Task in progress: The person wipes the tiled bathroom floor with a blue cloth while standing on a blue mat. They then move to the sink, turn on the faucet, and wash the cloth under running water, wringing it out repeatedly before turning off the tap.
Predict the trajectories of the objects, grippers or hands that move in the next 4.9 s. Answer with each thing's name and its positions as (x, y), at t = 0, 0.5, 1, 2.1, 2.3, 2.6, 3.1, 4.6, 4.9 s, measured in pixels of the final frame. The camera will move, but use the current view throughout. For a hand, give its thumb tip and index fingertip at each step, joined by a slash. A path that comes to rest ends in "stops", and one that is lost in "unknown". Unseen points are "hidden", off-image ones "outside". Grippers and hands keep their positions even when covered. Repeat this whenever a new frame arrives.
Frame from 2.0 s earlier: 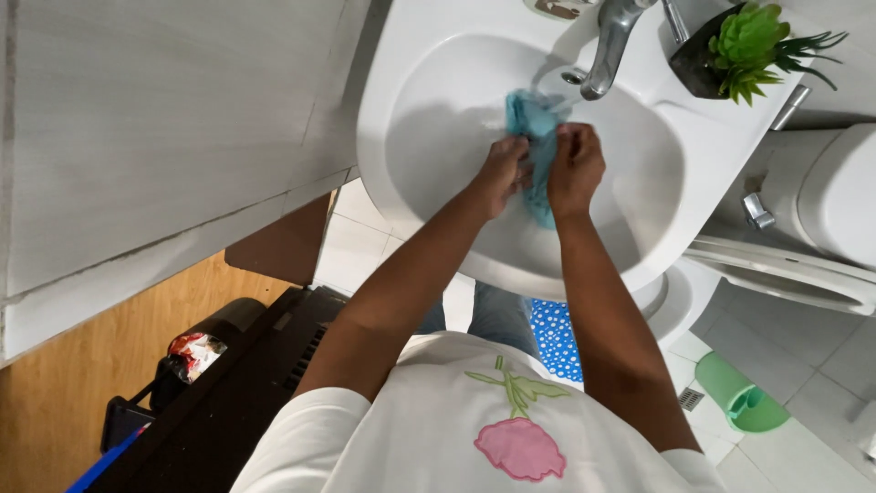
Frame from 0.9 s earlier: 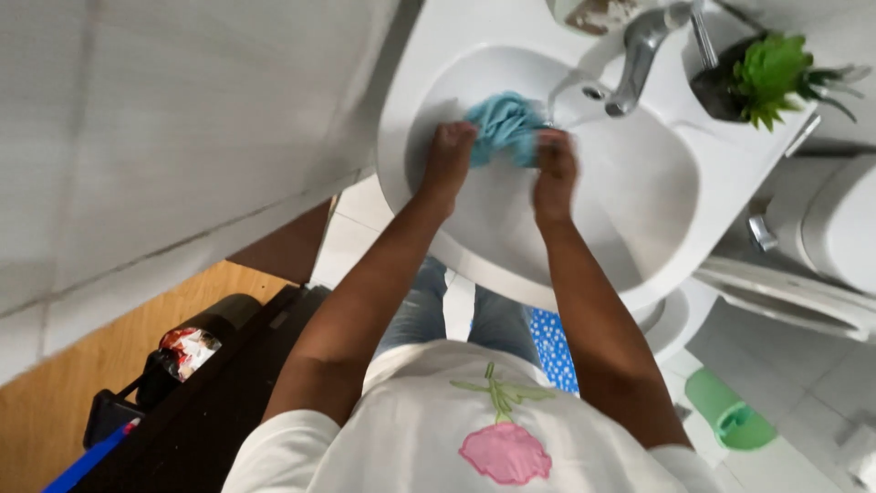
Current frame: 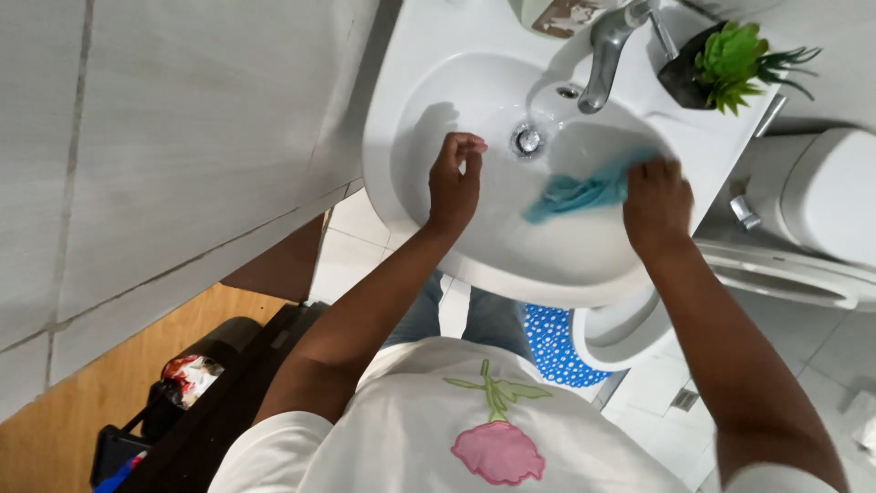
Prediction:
light blue cloth: (589, 190) (510, 150) (570, 190) (509, 169) (497, 168) (511, 154) (538, 127) (514, 178) (500, 185)
left hand: (475, 149)/(478, 144) (497, 175)/(483, 139) (547, 189)/(553, 156) (478, 144)/(494, 126) (486, 138)/(503, 154) (510, 129)/(518, 153) (503, 112)/(473, 92) (492, 159)/(481, 129) (487, 136)/(505, 157)
right hand: (633, 189)/(628, 180) (504, 153)/(499, 146) (621, 177)/(617, 174) (456, 187)/(462, 187) (479, 164)/(479, 168) (495, 150)/(486, 163) (591, 156)/(595, 142) (554, 169)/(574, 151) (465, 193)/(477, 191)

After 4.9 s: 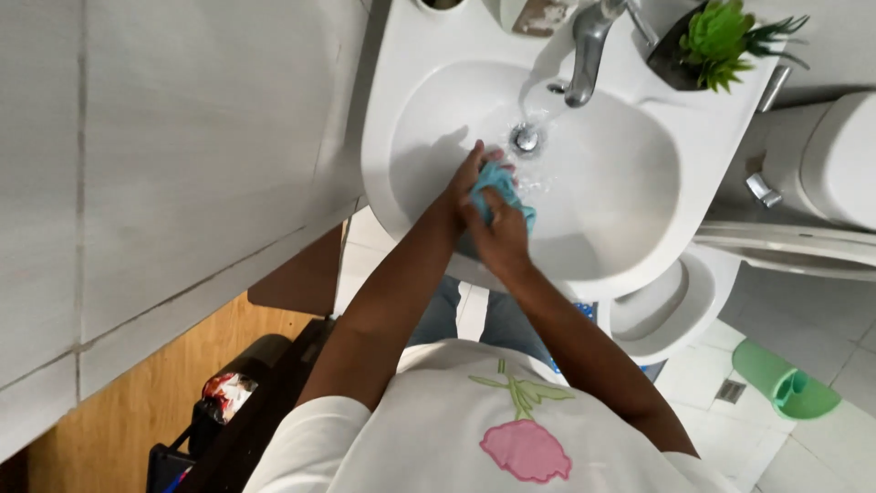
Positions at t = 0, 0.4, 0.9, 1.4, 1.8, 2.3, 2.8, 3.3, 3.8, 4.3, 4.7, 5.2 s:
light blue cloth: (498, 193) (542, 190) (502, 159) (546, 179) (520, 175) (528, 215) (503, 137) (498, 178) (523, 151) (535, 154) (568, 205) (574, 192)
left hand: (482, 146)/(504, 164) (531, 130)/(532, 145) (480, 143)/(493, 149) (532, 140)/(525, 129) (481, 164)/(472, 148) (498, 151)/(506, 149) (465, 144)/(459, 149) (498, 148)/(503, 167) (478, 179)/(476, 153) (505, 216)/(515, 186) (533, 193)/(531, 174) (541, 213)/(542, 198)
right hand: (462, 204)/(474, 201) (588, 161)/(590, 171) (489, 176)/(501, 166) (590, 156)/(584, 163) (549, 160)/(581, 147) (503, 175)/(507, 190) (512, 168)/(538, 157) (510, 163)/(511, 158) (528, 194)/(542, 165) (531, 208)/(540, 188) (583, 202)/(592, 183) (642, 187)/(629, 185)

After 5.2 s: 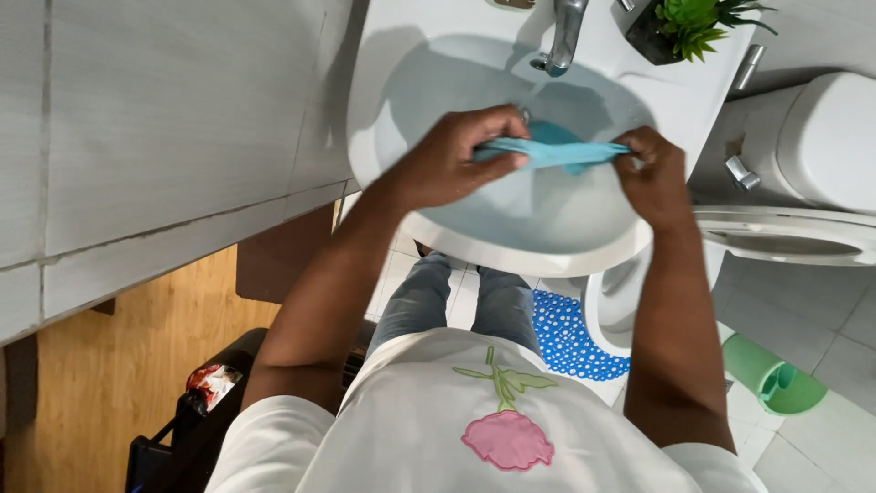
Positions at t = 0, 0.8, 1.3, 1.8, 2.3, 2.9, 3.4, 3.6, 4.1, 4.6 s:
light blue cloth: (558, 151) (489, 128) (515, 147) (511, 119) (490, 133) (510, 124) (518, 171) (556, 143) (508, 145) (435, 87)
left hand: (524, 162)/(525, 148) (490, 105)/(482, 130) (500, 115)/(497, 123) (470, 182)/(475, 132) (499, 75)/(515, 81) (493, 188)/(487, 149) (494, 150)/(508, 136) (535, 155)/(548, 133) (436, 154)/(455, 148) (406, 107)/(419, 103)
right hand: (626, 157)/(613, 154) (464, 150)/(479, 146) (550, 100)/(552, 108) (506, 151)/(521, 109) (546, 80)/(539, 88) (505, 170)/(514, 153) (538, 176)/(547, 159) (603, 151)/(604, 136) (581, 201)/(548, 176) (414, 133)/(414, 134)

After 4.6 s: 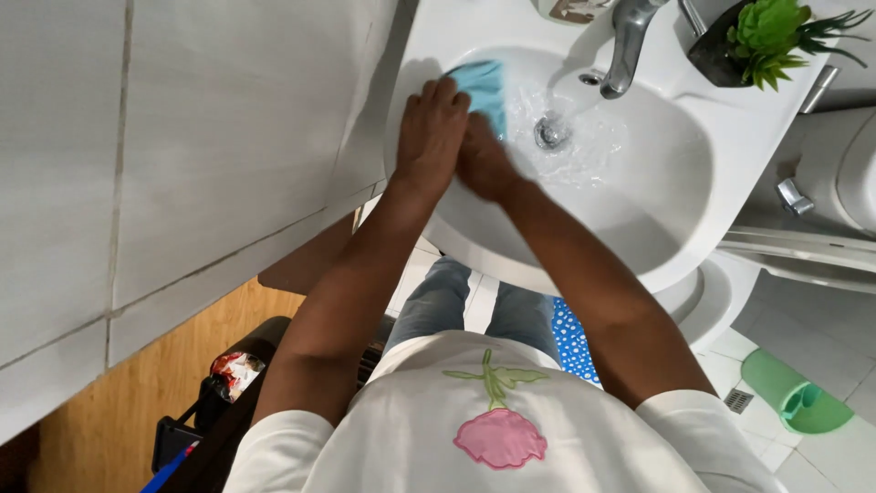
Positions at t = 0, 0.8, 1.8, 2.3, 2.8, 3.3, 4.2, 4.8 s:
light blue cloth: (479, 96) (604, 216) (545, 126) (533, 167) (548, 175) (550, 123) (621, 135) (548, 142)
left hand: (448, 115)/(461, 112) (560, 222)/(568, 214) (527, 117)/(523, 122) (546, 130)/(572, 158) (555, 116)/(564, 137) (518, 175)/(532, 147) (558, 124)/(550, 124) (521, 198)/(528, 178)
right hand: (453, 141)/(453, 142) (566, 242)/(576, 236) (546, 157)/(552, 149) (546, 122)/(540, 139) (585, 119)/(583, 136) (542, 190)/(566, 150) (656, 155)/(679, 140) (577, 195)/(565, 165)

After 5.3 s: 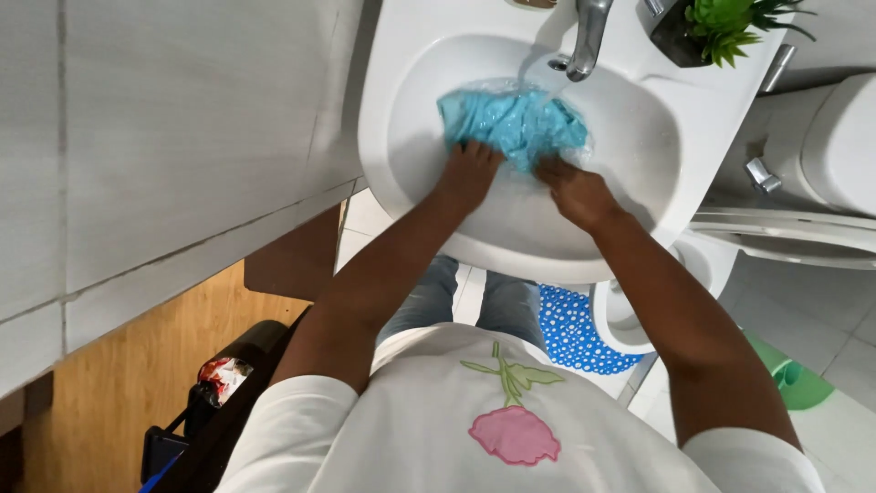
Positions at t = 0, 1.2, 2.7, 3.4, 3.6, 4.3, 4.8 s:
light blue cloth: (513, 127) (642, 129) (536, 153) (517, 116) (530, 120) (577, 162) (502, 169)
left hand: (488, 173)/(495, 159) (531, 93)/(559, 97) (488, 173)/(484, 163) (496, 142)/(497, 144) (489, 169)/(500, 146) (596, 180)/(605, 153) (523, 137)/(532, 128)
right hand: (545, 186)/(537, 175) (711, 120)/(705, 140) (576, 183)/(574, 169) (534, 176)/(527, 161) (548, 172)/(545, 153) (593, 131)/(566, 123) (498, 143)/(501, 141)

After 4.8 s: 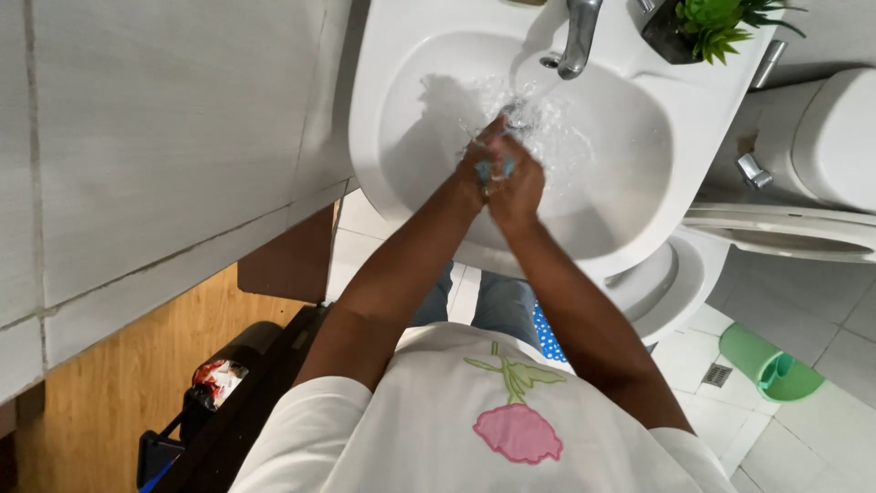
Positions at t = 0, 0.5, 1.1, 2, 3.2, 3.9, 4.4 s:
light blue cloth: (493, 170) (535, 155) (455, 167) (517, 118) (601, 168) (512, 141) (511, 162)
left hand: (513, 137)/(522, 128) (437, 104)/(448, 104) (462, 107)/(474, 120) (479, 180)/(486, 139) (586, 191)/(598, 148) (493, 138)/(493, 123) (530, 181)/(505, 126)
right hand: (487, 144)/(491, 142) (570, 150)/(601, 134) (414, 197)/(431, 190) (521, 189)/(538, 144) (576, 194)/(592, 164) (536, 148)/(536, 134) (534, 169)/(532, 156)

